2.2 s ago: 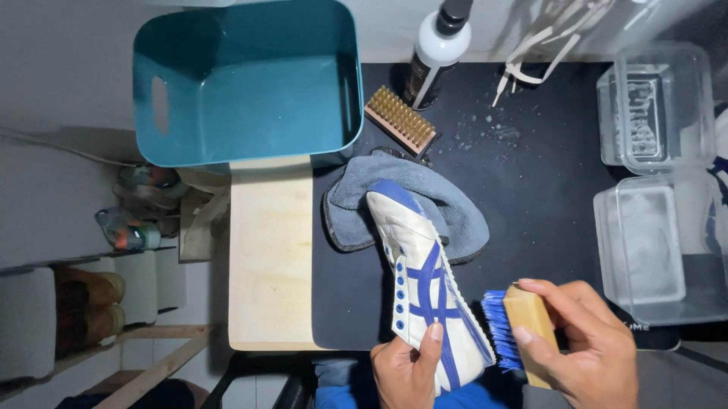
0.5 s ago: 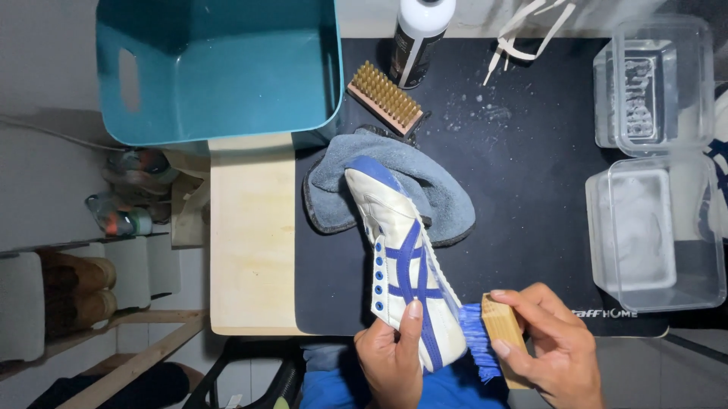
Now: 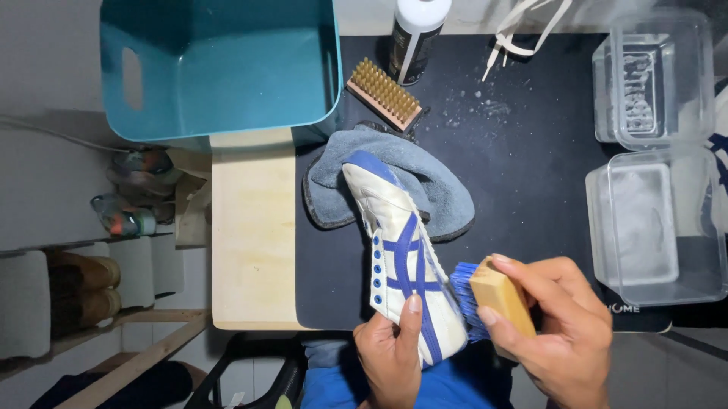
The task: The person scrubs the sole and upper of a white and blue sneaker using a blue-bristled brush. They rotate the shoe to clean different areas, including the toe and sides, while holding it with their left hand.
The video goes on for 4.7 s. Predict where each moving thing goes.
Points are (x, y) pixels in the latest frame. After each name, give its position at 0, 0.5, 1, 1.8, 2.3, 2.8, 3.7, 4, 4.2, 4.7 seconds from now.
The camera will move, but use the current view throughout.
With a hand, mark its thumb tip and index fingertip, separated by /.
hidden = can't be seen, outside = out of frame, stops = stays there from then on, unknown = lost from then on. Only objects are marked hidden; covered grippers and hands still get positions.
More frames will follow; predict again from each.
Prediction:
white and blue sneaker without laces: (403, 257) (406, 254) (402, 252) (407, 255) (406, 258) (411, 257) (418, 301) (427, 304) (432, 305) (449, 310)
wooden brush with blue bristles: (493, 304) (507, 359) (491, 307) (482, 305) (430, 199) (495, 316) (575, 304) (667, 310) (689, 328) (657, 341)
left hand: (414, 300)/(419, 299) (419, 297)/(427, 302) (416, 298)/(425, 309) (423, 301)/(427, 306) (422, 303)/(424, 308) (423, 299)/(424, 296) (478, 290)/(432, 307) unknown
right hand: (485, 303)/(503, 259) (499, 358)/(512, 326) (481, 310)/(496, 264) (471, 298)/(486, 258) (421, 190)/(435, 149) (488, 321)/(492, 274) (619, 283)/(558, 232) outside/(619, 246) outside/(630, 266) outside/(602, 288)

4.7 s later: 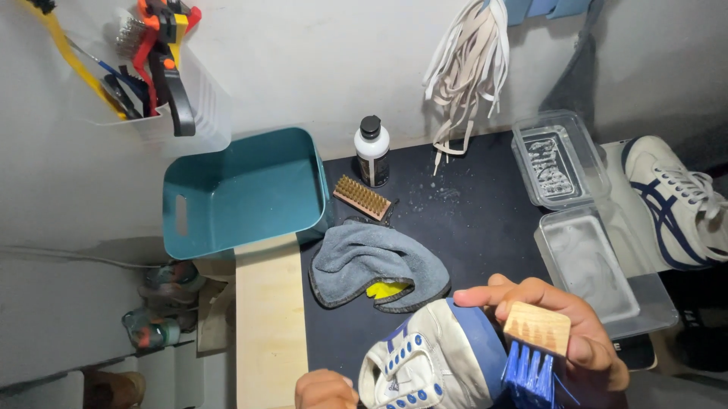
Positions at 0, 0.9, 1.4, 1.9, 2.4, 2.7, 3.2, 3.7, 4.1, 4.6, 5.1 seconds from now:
white and blue sneaker without laces: (430, 366) (474, 342) (489, 339) (481, 353) (486, 368) (481, 355) (475, 344) (453, 341) (412, 342) (419, 334) (406, 330)
wooden brush with blue bristles: (532, 350) (575, 296) (575, 354) (571, 285) (544, 276) (569, 355) (576, 345) (567, 278) (497, 291) (491, 306) (503, 282)
left hand: (351, 404)/outside (511, 405)/(488, 285) (519, 393)/(524, 283) outside/(519, 303) outside/(521, 316) outside/(515, 302) (503, 404)/(504, 287) (498, 359)/(501, 268) (477, 334)/(482, 271) (458, 355)/(451, 252) (393, 264)/(386, 241)
right hand: (569, 344)/(501, 320) (614, 329)/(583, 259) outside/(529, 404) (569, 285)/(558, 266) (530, 269)/(525, 257) outside outside/(552, 400) (565, 314)/(561, 283) (484, 288)/(486, 272) (459, 331)/(461, 322) (493, 290)/(495, 280)

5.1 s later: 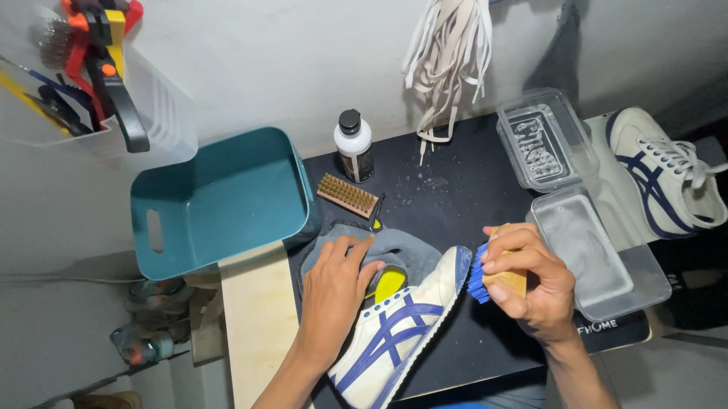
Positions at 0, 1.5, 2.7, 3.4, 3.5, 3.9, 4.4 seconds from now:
white and blue sneaker without laces: (402, 329) (422, 335) (420, 338) stops
wooden brush with blue bristles: (497, 273) (493, 268) (482, 264) (481, 243) (480, 267) (489, 289) (482, 265)
grey and yellow microfiber cloth: (375, 259) (404, 261) stops
left hand: (382, 263)/(373, 239) (435, 304)/(428, 292) (434, 301)/(434, 290) (432, 303)/(430, 297) (433, 301)/(427, 299) (431, 303)/(429, 295) (436, 305)/(434, 291)
right hand: (487, 282)/(488, 271) (466, 289)/(464, 284) (465, 270)/(462, 268) (471, 239)/(467, 236) (467, 263)/(464, 260) (460, 312)/(463, 314) (466, 261)/(464, 260)

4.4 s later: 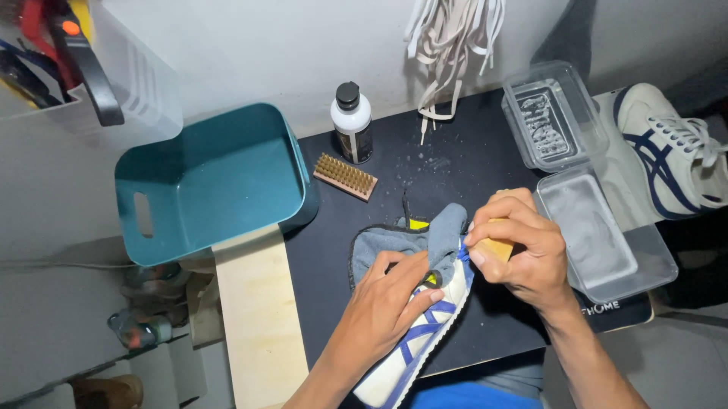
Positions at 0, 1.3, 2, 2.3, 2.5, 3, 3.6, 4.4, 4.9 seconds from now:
white and blue sneaker without laces: (423, 327) (414, 323) (414, 330) (436, 330) (423, 329) (415, 335) (415, 335) (417, 337) (421, 342)
wooden brush with blue bristles: (487, 249) (465, 321) (503, 255) (533, 262) (530, 261) (527, 270) (539, 269) (535, 264) (528, 259)
grey and yellow microfiber cloth: (405, 244) (405, 244) (405, 244) (405, 244) (405, 244) (403, 254) (381, 252) stops
left hand: (439, 290)/(436, 276) (428, 281)/(424, 273) (422, 284)/(396, 225) (433, 297)/(414, 305) (400, 290)/(393, 299) (376, 274)/(351, 228) (296, 260)/(285, 297) (355, 293)/(372, 275) (447, 299)/(428, 256)
right hand: (470, 245)/(468, 244) (435, 341)/(434, 349) (492, 251)/(496, 246) (557, 269)/(551, 254) (554, 264)/(545, 251) (550, 272)/(546, 259) (574, 273)/(564, 259) (578, 263)/(565, 252) (568, 250)/(553, 242)

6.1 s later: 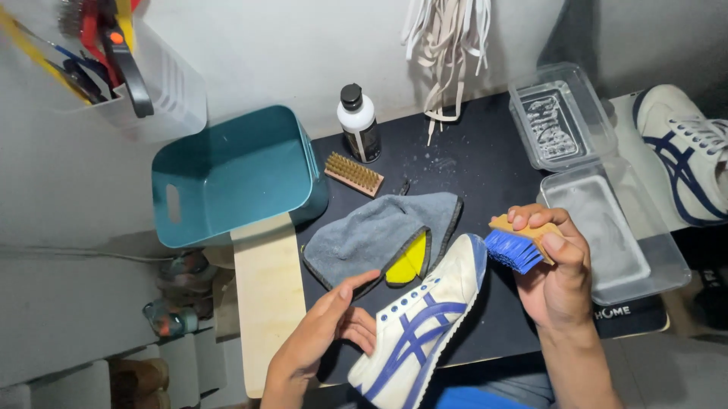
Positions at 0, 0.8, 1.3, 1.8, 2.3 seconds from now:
white and blue sneaker without laces: (421, 324) (440, 330) (460, 336) (427, 360) (463, 298)
wooden brush with blue bristles: (521, 242) (514, 250) (510, 259) (535, 273) (579, 278)
left hand: (354, 282)/(380, 274) (440, 307)/(423, 265) (463, 301)/(435, 290) (442, 368)/(393, 352) (492, 315)/(459, 288)
right hand: (544, 241)/(534, 229) (536, 246)/(525, 235) (536, 258)/(528, 245) (583, 280)/(565, 265) (586, 303)/(587, 283)

